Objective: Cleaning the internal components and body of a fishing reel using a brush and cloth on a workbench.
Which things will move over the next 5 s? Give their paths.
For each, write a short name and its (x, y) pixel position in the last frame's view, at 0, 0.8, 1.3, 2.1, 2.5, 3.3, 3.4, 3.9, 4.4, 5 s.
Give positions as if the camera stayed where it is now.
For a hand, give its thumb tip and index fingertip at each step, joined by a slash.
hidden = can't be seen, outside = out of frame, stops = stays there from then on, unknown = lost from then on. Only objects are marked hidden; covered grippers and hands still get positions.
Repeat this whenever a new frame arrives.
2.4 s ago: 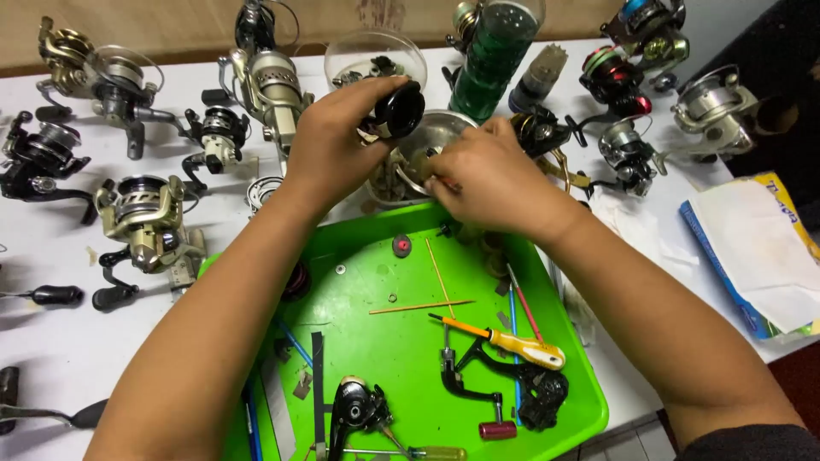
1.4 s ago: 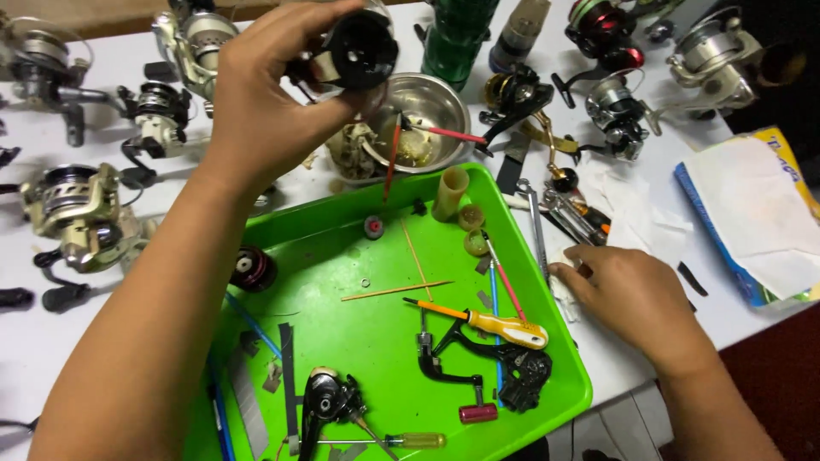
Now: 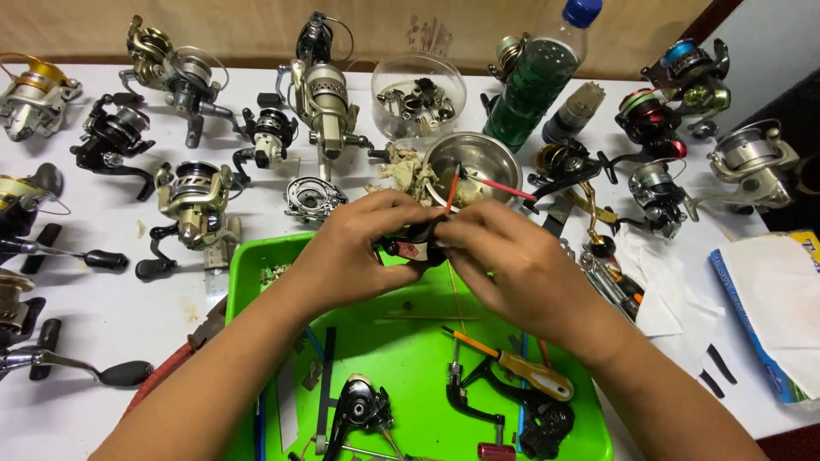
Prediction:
black fishing reel rotor: (415, 243) (418, 240) (414, 234) (415, 230) (418, 242) (411, 227) (406, 226) (408, 223) (409, 228) (408, 218)
small white wiping tissue: hidden hidden (469, 237) (454, 243) (452, 242) (448, 240) (448, 237) (450, 220) (446, 227) (442, 236)
left hand: (416, 269)/(442, 210) (417, 251)/(433, 219) (414, 253)/(428, 214) (419, 240)/(429, 210) (417, 234)/(433, 222) (406, 227)/(435, 196) (401, 222)/(428, 194) (415, 231)/(430, 189) (402, 236)/(435, 196) (401, 246)/(427, 170)
right hand: (452, 252)/(439, 229) (440, 244)/(433, 243) (446, 239)/(438, 231) (442, 242)/(430, 222) (434, 244)/(428, 245) (426, 227)/(422, 222) (425, 238)/(415, 232) (444, 233)/(434, 229) (428, 236)/(423, 238) (437, 237)/(419, 226)

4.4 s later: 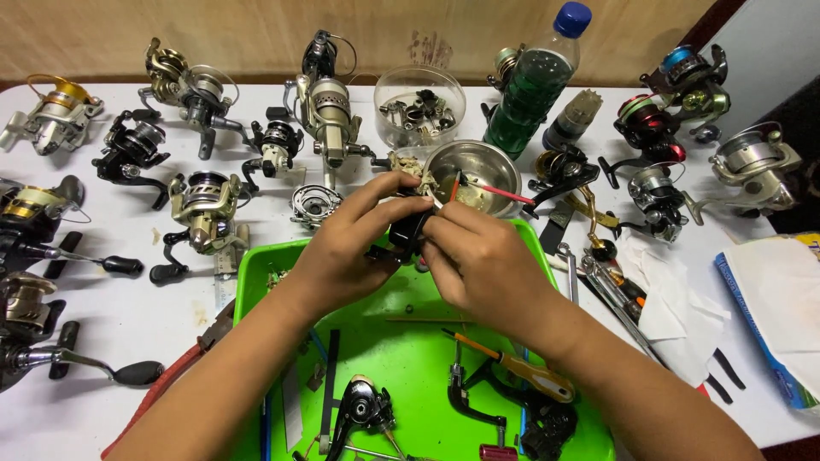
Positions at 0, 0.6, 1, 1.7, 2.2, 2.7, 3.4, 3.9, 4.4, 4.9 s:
black fishing reel rotor: (407, 232) (406, 222) (403, 231) (395, 225) (400, 223) (396, 218) (391, 219) (392, 211) (394, 207) (400, 226)
small white wiping tissue: (441, 230) (438, 238) (433, 242) (426, 228) (435, 224) (425, 238) (427, 222) (455, 211) (473, 203) (422, 242)
left hand: (402, 240)/(430, 200) (401, 250)/(422, 176) (400, 239)/(422, 190) (400, 227)/(406, 186) (420, 247)/(416, 190) (417, 230)/(408, 191) (403, 215)/(402, 189) (400, 216)/(398, 184) (396, 228)/(401, 176) (407, 229)/(409, 200)
right hand: (426, 240)/(421, 242) (433, 239)/(416, 229) (431, 242)/(417, 235) (419, 231)/(403, 212) (439, 230)/(415, 213) (421, 235)/(405, 218) (414, 226)/(401, 210) (445, 210)/(429, 189) (456, 216)/(444, 186) (413, 235)/(414, 231)

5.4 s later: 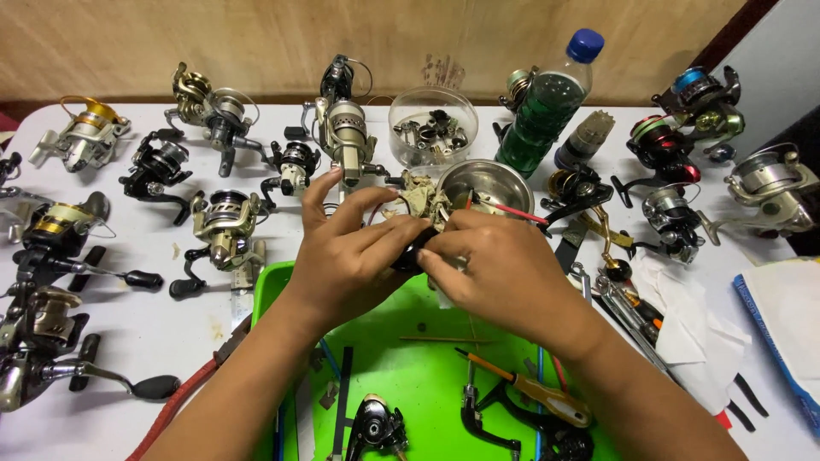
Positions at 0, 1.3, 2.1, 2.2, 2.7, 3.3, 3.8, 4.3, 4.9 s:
black fishing reel rotor: (414, 250) (404, 255) (396, 245) (393, 240) (423, 227) (407, 231) (404, 240) (397, 221) (401, 234)
small white wiping tissue: (445, 295) (432, 312) (425, 256) (424, 249) (450, 242) (448, 245) (431, 258) (427, 227) (425, 251)
left hand: (418, 238)/(426, 225) (415, 241)/(417, 224) (410, 230)/(415, 212) (419, 245)/(410, 206) (421, 247)/(425, 190) (423, 255)/(410, 191) (414, 246)/(412, 201) (424, 240)/(404, 185) (415, 256)/(413, 197)
right hand: (429, 252)/(427, 258) (421, 272)/(412, 262) (415, 252)/(411, 243) (407, 258)/(409, 235) (442, 240)/(430, 221) (446, 252)/(436, 229) (427, 238)/(418, 235) (420, 230)/(410, 219) (419, 246)/(411, 244)

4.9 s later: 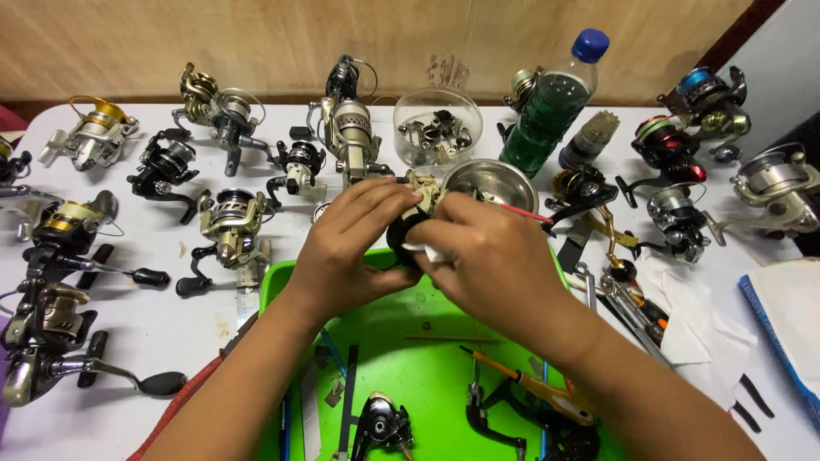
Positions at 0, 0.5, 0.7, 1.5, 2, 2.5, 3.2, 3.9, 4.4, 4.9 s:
black fishing reel rotor: (405, 234) (400, 221) (399, 223) (405, 238) (407, 231) (411, 223) stops
small white wiping tissue: (428, 251) (458, 213) (472, 192) (417, 212) (428, 215) (461, 200) (457, 213) (455, 217) (456, 230) (454, 222)
left hand: (418, 257)/(416, 197) (425, 259)/(412, 186) (419, 262)/(418, 195) (426, 272)/(413, 198) (434, 264)/(415, 194) (432, 258)/(408, 194) (422, 250)/(408, 180) (411, 231)/(415, 182) (404, 217)/(415, 180) (415, 223)/(417, 192)
right hand: (423, 246)/(414, 244) (425, 211)/(431, 208) (459, 194)/(459, 183) (408, 217)/(404, 209) (428, 219)/(419, 211) (436, 194)/(441, 187) (431, 215)/(433, 201) (428, 224)/(422, 212) (435, 214)/(423, 204) (439, 226)/(422, 218)

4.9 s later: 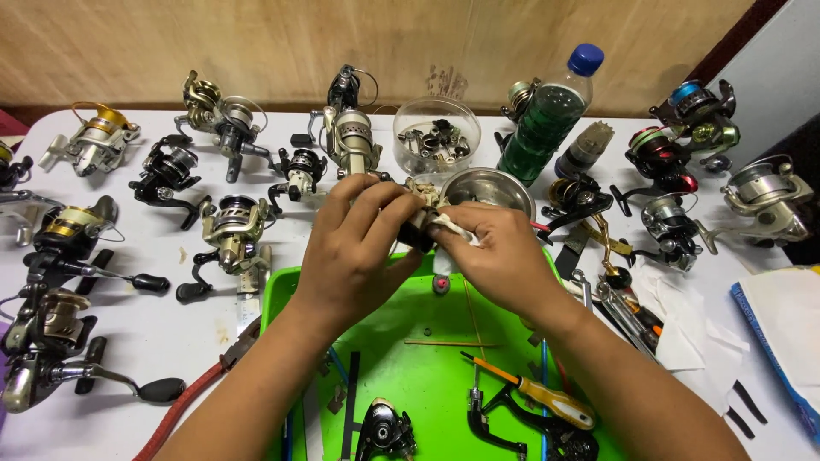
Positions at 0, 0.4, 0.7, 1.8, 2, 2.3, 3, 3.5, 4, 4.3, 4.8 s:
black fishing reel rotor: (415, 229) (423, 233) (420, 231) (422, 238) (425, 242) (424, 243) (420, 242) (428, 244) (419, 231) (422, 251) (420, 265)
small white wiping tissue: (454, 230) (477, 222) (473, 237) (443, 237) (445, 220) (453, 222) (443, 221) (459, 265) (477, 256) (496, 251) (488, 258)
left hand: (415, 231)/(418, 201) (436, 258)/(430, 208) (427, 249)/(427, 204) (428, 253)/(433, 212) (431, 258)/(437, 216) (424, 255)/(436, 217) (418, 249)/(431, 217) (421, 237)/(433, 226) (431, 254)/(422, 203) (432, 289)/(435, 233) (421, 296)/(437, 233)
right hand: (439, 234)/(422, 226) (467, 222)/(452, 195) (463, 229)/(448, 215) (457, 239)/(443, 244) (464, 246)/(449, 247) (470, 233)/(457, 235) (457, 235)/(445, 231) (436, 265)/(431, 260) (453, 238)/(442, 233) (467, 234)/(462, 221) (458, 248)/(449, 230)

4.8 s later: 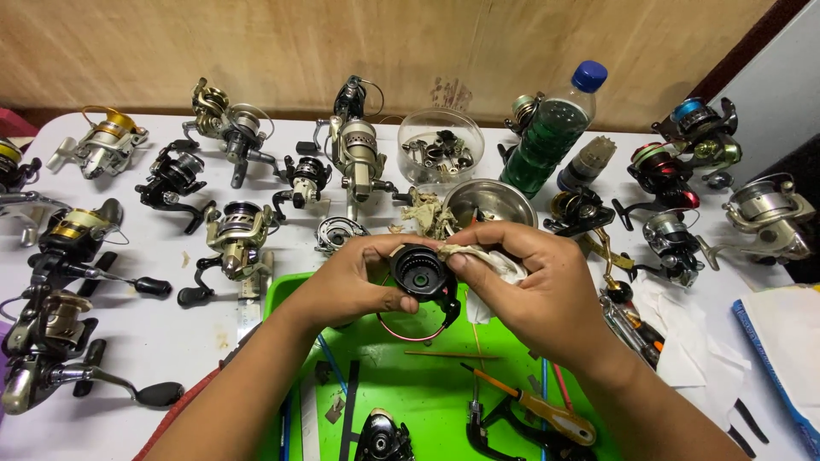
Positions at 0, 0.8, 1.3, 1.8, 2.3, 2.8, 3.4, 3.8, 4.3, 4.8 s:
black fishing reel rotor: (422, 274) (411, 278) (430, 284) (431, 299) (434, 301) (435, 299) (449, 309) (442, 313) (443, 359) (437, 330)
small white wiping tissue: (489, 269) (448, 290) (520, 270) (523, 286) (513, 288) (486, 301) (486, 305) (481, 316) (472, 334) (522, 301)
left hand: (422, 305)/(439, 242) (438, 314)/(438, 291) (437, 318)/(450, 265) (440, 332)/(445, 288) (441, 330)/(446, 289) (432, 327)/(433, 283) (432, 322)/(429, 307) (448, 339)/(454, 299) (433, 387)/(426, 363) (431, 368)/(453, 331)
right hand: (460, 258)/(451, 240) (431, 299)/(424, 295) (495, 272)/(482, 270) (489, 283)/(482, 269) (479, 287)/(475, 273) (461, 298)/(458, 289) (465, 295)/(466, 293) (462, 297)/(461, 295) (460, 336)/(448, 333) (491, 279)/(500, 275)

